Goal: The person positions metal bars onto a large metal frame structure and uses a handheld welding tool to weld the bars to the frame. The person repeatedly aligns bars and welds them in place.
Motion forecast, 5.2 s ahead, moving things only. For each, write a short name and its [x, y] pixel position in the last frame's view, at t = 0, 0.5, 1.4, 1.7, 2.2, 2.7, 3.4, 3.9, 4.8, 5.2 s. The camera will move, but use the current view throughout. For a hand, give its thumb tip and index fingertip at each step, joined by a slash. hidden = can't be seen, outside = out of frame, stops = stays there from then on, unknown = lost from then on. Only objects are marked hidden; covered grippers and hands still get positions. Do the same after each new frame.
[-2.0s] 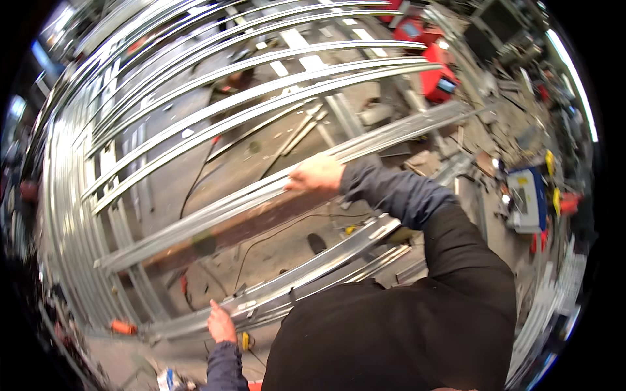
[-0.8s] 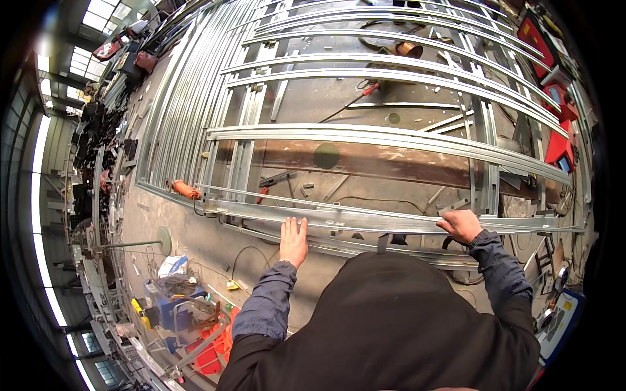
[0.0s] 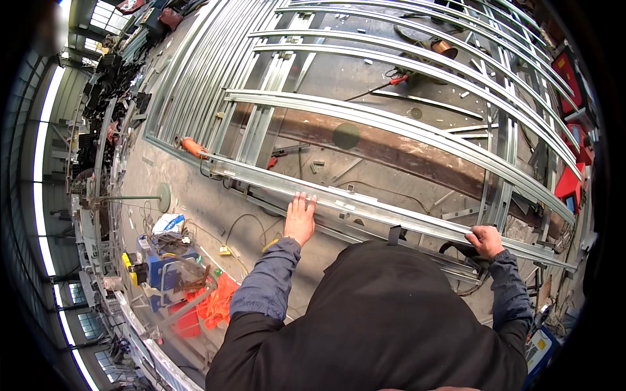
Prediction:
thin long metal rod: [357, 196] [358, 203] [364, 212] [364, 212] [367, 211] [406, 225] [419, 226] [350, 210] [344, 207] [353, 212]
left hand: [310, 218]/[313, 196] [309, 217]/[312, 197] [309, 211]/[309, 198] [314, 210]/[315, 192] [313, 205]/[316, 193] [305, 205]/[311, 192] [305, 207]/[311, 198] [248, 190]/[248, 178] [248, 188]/[252, 174] [309, 208]/[315, 184]
right hand: [467, 236]/[474, 238] [469, 239]/[476, 241] [456, 241]/[470, 239] [456, 241]/[465, 237] [456, 242]/[463, 239] [452, 246]/[460, 236] [482, 258]/[486, 245] [431, 245]/[431, 225] [433, 235]/[434, 217] [434, 152]/[435, 135]

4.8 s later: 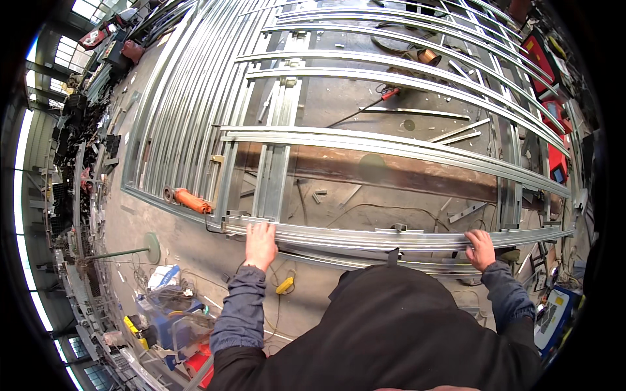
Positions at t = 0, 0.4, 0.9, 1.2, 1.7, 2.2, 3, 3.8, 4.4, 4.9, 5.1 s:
thin long metal rod: [377, 239] [398, 241] stops
galvanized square metal bar: [396, 152] [396, 152] [381, 150] [391, 158] [405, 162] stops
left hand: [274, 243]/[274, 226] [350, 252]/[354, 226] [348, 250]/[353, 225] [346, 250]/[352, 225] [344, 252]/[351, 226] [344, 252]/[349, 226] [343, 252]/[350, 226] [346, 252]/[352, 227] [354, 257]/[362, 232] [354, 258]/[361, 233] [355, 255]/[358, 235]
right hand: [469, 247]/[468, 231] [455, 170]/[455, 153] [456, 164]/[453, 156] [453, 172]/[450, 165] [455, 156]/[458, 150] [453, 156]/[456, 151] [453, 155]/[457, 152] [456, 149]/[459, 142] [442, 108]/[446, 92] [434, 67]/[441, 58] [434, 56]/[441, 48]

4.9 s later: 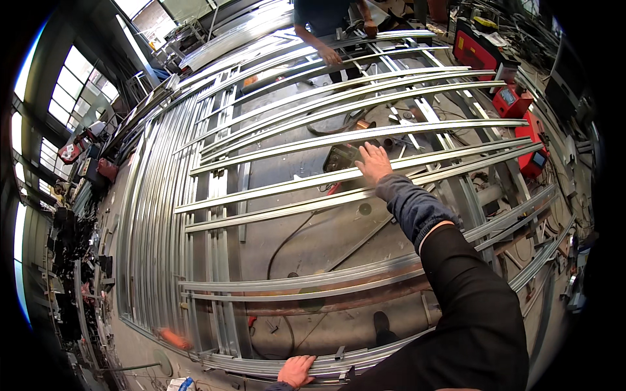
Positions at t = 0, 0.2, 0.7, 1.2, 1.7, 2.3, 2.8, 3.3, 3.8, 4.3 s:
left hand: [314, 376]/[314, 356] [314, 372]/[314, 356] [312, 368]/[314, 356] [316, 378]/[314, 356] [318, 371]/[316, 356] [309, 377]/[312, 354] [316, 369]/[315, 354] [317, 371]/[317, 352] [318, 366]/[318, 348] [322, 361]/[322, 343]
right hand: [355, 164]/[361, 147] [353, 149]/[360, 131] [343, 123]/[350, 124] [340, 121]/[348, 123] [341, 124]/[349, 125] [341, 121]/[350, 123] [332, 103]/[339, 105] [317, 169]/[322, 166] [369, 328]/[369, 319] [401, 351]/[401, 332]

